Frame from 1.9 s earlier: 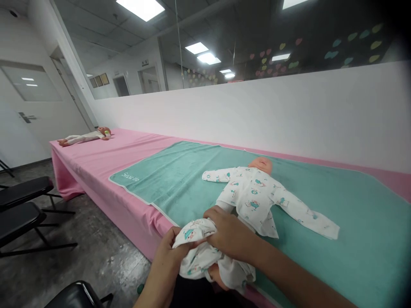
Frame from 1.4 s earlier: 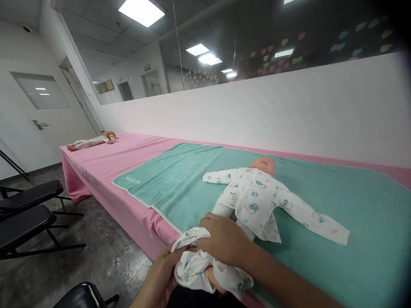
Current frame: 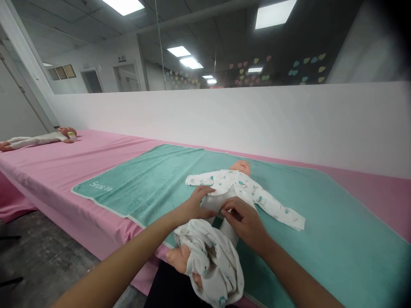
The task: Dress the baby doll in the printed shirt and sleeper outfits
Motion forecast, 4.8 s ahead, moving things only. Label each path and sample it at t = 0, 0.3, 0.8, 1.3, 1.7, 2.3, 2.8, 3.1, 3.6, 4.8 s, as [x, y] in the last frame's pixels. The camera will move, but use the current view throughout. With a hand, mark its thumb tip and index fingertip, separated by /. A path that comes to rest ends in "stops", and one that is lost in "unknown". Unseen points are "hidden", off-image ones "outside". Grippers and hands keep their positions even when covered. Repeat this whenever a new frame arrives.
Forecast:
baby doll in printed shirt: [231, 190] [232, 190] [233, 189] [233, 189] [233, 189] [231, 187] [234, 185] [234, 185] [234, 184] [235, 181]
white printed baby pants: [211, 258] [211, 258] [210, 259] [200, 273] [209, 254] [214, 234] [223, 237] [222, 236] [222, 236] [224, 232]
left hand: [215, 214]/[216, 192] [210, 189]/[210, 190] [199, 216]/[198, 220] [191, 246]/[190, 244] [205, 229]/[205, 225] [205, 194]/[205, 192] [217, 193]/[218, 187] [217, 190]/[215, 195] [219, 197]/[216, 198] [221, 185]/[219, 184]
right hand: [225, 212]/[224, 214] [245, 196]/[244, 190] [217, 232]/[221, 238] [218, 286]/[219, 261] [232, 213]/[238, 214] [242, 201]/[239, 189] [249, 195]/[251, 190] [246, 195]/[250, 185] [248, 196]/[250, 186] [252, 193]/[251, 190]

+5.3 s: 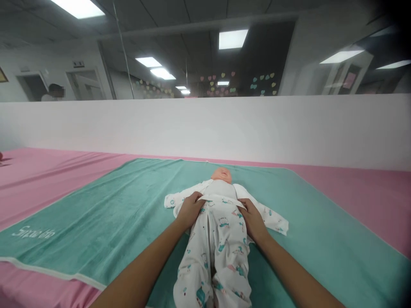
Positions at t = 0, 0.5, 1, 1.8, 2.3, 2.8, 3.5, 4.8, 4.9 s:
baby doll in printed shirt: [220, 193] [221, 190] [221, 192] [220, 189] [222, 187] [223, 187] [221, 190] [230, 188] [229, 188]
white printed baby pants: [216, 250] [219, 240] [221, 246] [219, 239] [219, 238] [220, 241] [217, 243] [210, 233] [210, 232]
left hand: [203, 199]/[205, 201] [211, 194]/[205, 199] [199, 215]/[203, 214] unknown
right hand: [238, 206]/[235, 202] [241, 205]/[237, 200] [241, 207]/[236, 203] [236, 216]/[229, 207] unknown

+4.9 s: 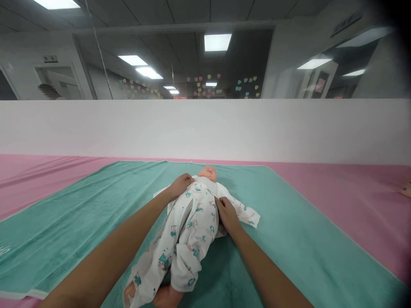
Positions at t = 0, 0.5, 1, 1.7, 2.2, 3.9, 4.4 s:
white printed baby pants: [184, 233] [185, 236] [184, 237] [186, 237] [184, 237] [196, 239] [195, 243]
left hand: [195, 179]/[192, 185] [184, 190]/[186, 192] [177, 201]/[178, 197] [183, 191]/[182, 192] [182, 202]/[183, 202] unknown
right hand: [217, 200]/[218, 208] [218, 195]/[220, 206] [216, 196]/[218, 206] [216, 198]/[220, 208] [217, 199]/[218, 208] [221, 194]/[220, 197] [193, 192]/[202, 192]

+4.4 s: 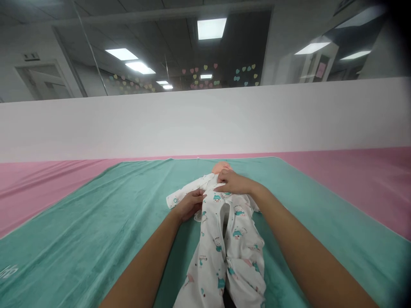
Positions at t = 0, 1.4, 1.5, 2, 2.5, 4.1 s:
left hand: [207, 196]/[206, 197] [208, 204]/[206, 196] [209, 204]/[207, 197] [211, 202]/[208, 198] [210, 195]/[210, 193] [211, 200]/[210, 195]
right hand: [215, 189]/[223, 188] [247, 198]/[245, 204] [247, 198]/[243, 203] [246, 203]/[241, 198] [245, 205]/[242, 199] [247, 204]/[244, 205]

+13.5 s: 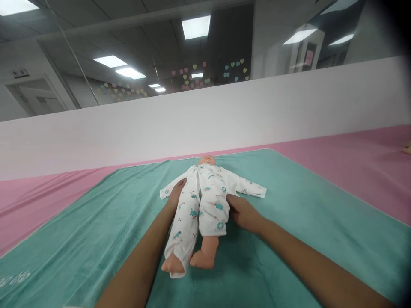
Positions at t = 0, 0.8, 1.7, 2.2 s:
white printed baby pants: [198, 208] [207, 212] [213, 220] [212, 220]
right hand: [231, 212]/[224, 212] [232, 200]/[235, 205] [237, 204]/[243, 211] [236, 203]/[242, 211]

